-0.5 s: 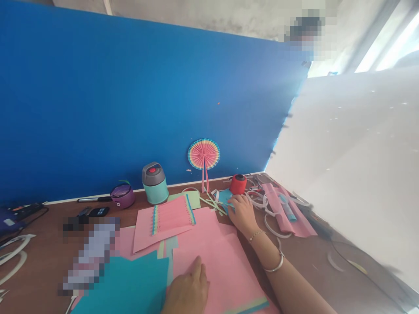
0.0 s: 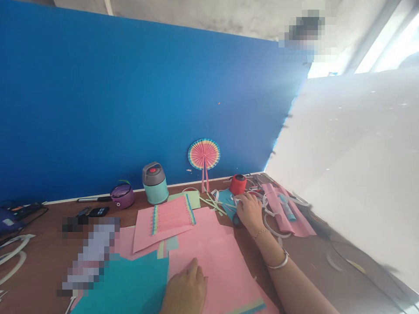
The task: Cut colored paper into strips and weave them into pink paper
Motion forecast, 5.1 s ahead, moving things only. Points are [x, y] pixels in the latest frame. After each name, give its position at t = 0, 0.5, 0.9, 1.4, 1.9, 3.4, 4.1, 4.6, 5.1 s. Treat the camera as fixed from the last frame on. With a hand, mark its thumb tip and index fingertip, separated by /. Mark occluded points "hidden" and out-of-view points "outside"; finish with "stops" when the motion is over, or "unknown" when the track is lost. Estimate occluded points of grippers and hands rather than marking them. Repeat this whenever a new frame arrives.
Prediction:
thin blue paper strip: hidden hidden hidden hidden hidden [198, 232] [193, 237] [193, 243] [194, 236]
left hand: [198, 278]/[201, 270] [197, 276]/[200, 272] [196, 275]/[199, 274] [198, 275]/[200, 273] [197, 273]/[199, 272] [187, 243]/[190, 239] [171, 241]/[173, 243] [170, 246]/[172, 239] [170, 243]/[175, 238]
right hand: [242, 202]/[235, 199] [235, 206]/[234, 209] [219, 216]/[217, 217] [241, 205]/[238, 208] [256, 227]/[253, 223] [218, 225]/[211, 218] [214, 234]/[214, 236] [219, 238]/[213, 231] [219, 238]/[211, 236]

